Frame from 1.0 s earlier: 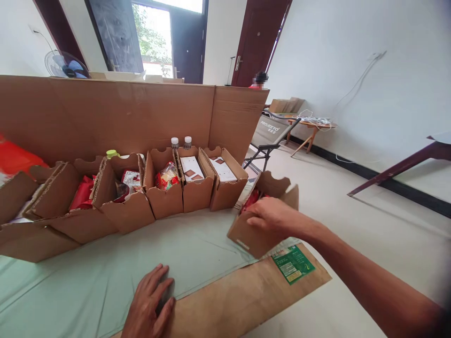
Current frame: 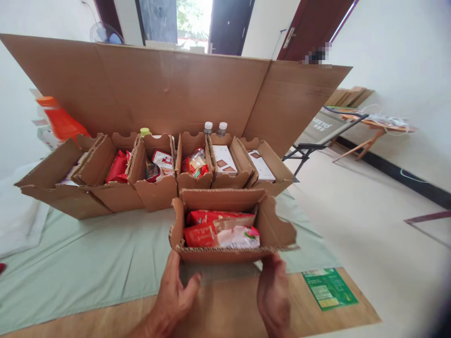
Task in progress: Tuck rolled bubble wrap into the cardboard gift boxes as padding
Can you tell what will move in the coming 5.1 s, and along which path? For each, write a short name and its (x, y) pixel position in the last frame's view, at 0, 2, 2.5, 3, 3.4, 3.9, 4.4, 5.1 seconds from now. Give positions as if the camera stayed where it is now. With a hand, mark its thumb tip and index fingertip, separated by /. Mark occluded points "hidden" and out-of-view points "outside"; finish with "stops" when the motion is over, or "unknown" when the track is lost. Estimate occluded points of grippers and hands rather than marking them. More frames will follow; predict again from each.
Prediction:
cardboard box with red and pink snack packets: (227, 228) (203, 204) stops
bubble wrap sheet: hidden (6, 202) (28, 225) (62, 261) (167, 289) (187, 279) (186, 279) (144, 295)
left hand: (193, 269)/(188, 243) (11, 202)/(4, 201) unknown

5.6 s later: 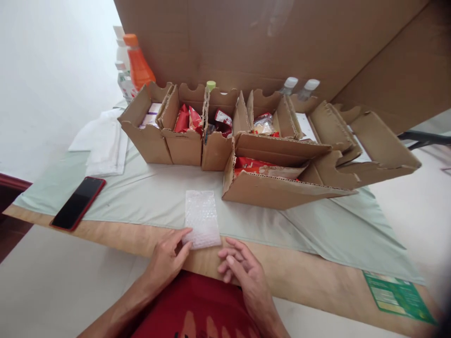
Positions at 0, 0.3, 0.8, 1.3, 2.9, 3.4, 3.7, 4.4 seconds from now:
cardboard box with red and pink snack packets: (282, 175) (282, 175) (282, 175) (282, 175) (298, 176) (299, 165) (299, 165) (288, 171)
bubble wrap sheet: (202, 220) (200, 217) (202, 227) (204, 232) (307, 164) (260, 173) outside outside
left hand: (186, 243)/(193, 232) (188, 234)/(191, 216) (188, 238)/(193, 230) (191, 236)/(199, 230) (232, 202)/(252, 198) (231, 197)/(241, 178) (229, 195)/(216, 166) (225, 204)/(212, 185)
right hand: (228, 254)/(223, 242) (213, 249)/(202, 238) (214, 238)/(208, 231) (214, 246)/(206, 236) (306, 162)/(307, 163) (268, 177)/(263, 174) (359, 205)/(366, 188) (296, 210)/(292, 199)

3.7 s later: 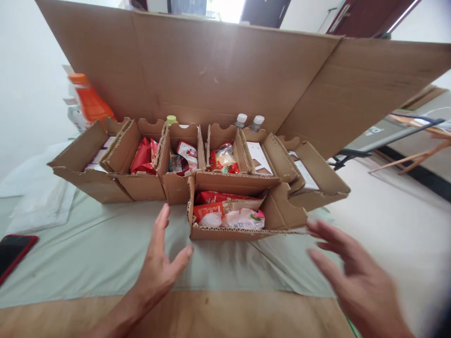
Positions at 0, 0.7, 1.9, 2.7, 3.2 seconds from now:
cardboard box with red and pink snack packets: (240, 208) (217, 232) (375, 310) (365, 201) (347, 189)
left hand: (186, 240)/(169, 208) (171, 264)/(160, 236) (274, 337)/(297, 308) (253, 291)/(269, 286) (254, 291)/(269, 286)
right hand: (303, 237)/(306, 216) (244, 262)/(243, 242) outside/(404, 325) (342, 228)/(336, 216) (327, 212)/(323, 205)

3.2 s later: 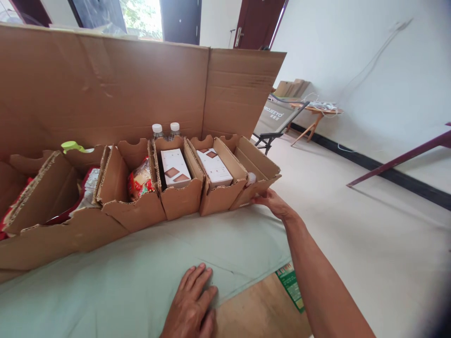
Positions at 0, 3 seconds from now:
cardboard box with red and pink snack packets: (254, 172) (235, 168)
cardboard box with white chocolate carton: (218, 174) (161, 291)
left hand: (203, 306)/(217, 292) outside/(107, 315)
right hand: (250, 195)/(247, 189) (214, 236)/(215, 233)

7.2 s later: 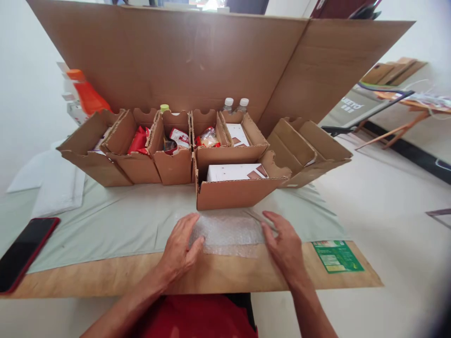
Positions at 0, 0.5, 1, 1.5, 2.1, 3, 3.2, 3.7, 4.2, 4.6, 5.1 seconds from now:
bubble wrap sheet: (227, 233) (219, 234) (213, 238) (156, 245) (170, 227) (178, 233) (179, 229) (180, 238) (177, 246) (199, 262) (216, 158)
left hand: (201, 236)/(204, 218) (197, 245)/(203, 225) (179, 225)/(181, 226) (142, 265)/(139, 245) (145, 268)/(151, 243) (157, 248)/(165, 240) (161, 241)/(167, 232) (163, 238)/(169, 236) (176, 250)/(181, 238) (195, 273)/(200, 238) (179, 244)/(183, 238)
right hand: (258, 221)/(254, 212) (250, 244)/(249, 230) (247, 226)/(245, 227) (175, 213)/(159, 201) (173, 254)/(164, 253) (182, 247)/(176, 245) (178, 254)/(173, 247) (181, 252)/(179, 240) (188, 253)/(185, 246) (208, 262)/(204, 263) (224, 153)/(223, 146)

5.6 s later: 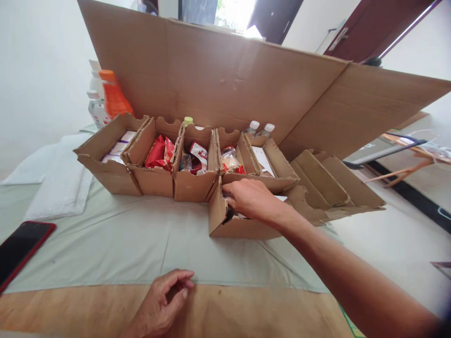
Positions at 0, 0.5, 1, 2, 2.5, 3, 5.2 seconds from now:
cardboard box with white chocolate carton: (255, 210) (255, 210) (268, 243) (312, 249) (319, 240) (332, 230) (321, 192)
cardboard box with white chocolate carton: (266, 161) (266, 161) (266, 161) (266, 161) (266, 161) (266, 161) (311, 281)
bubble wrap sheet: (235, 197) (225, 204) (225, 204) hidden hidden hidden hidden
left hand: (186, 289)/(195, 278) (204, 250)/(199, 218) (223, 279)/(200, 228) (295, 331)/(263, 248) outside/(308, 277) outside/(345, 283) (251, 296)/(243, 254)
right hand: (230, 197)/(228, 201) (347, 227)/(347, 217) (291, 269)/(287, 246) (390, 260)/(342, 226) (374, 230)/(351, 204) (387, 229)/(337, 203) outside/(341, 324)

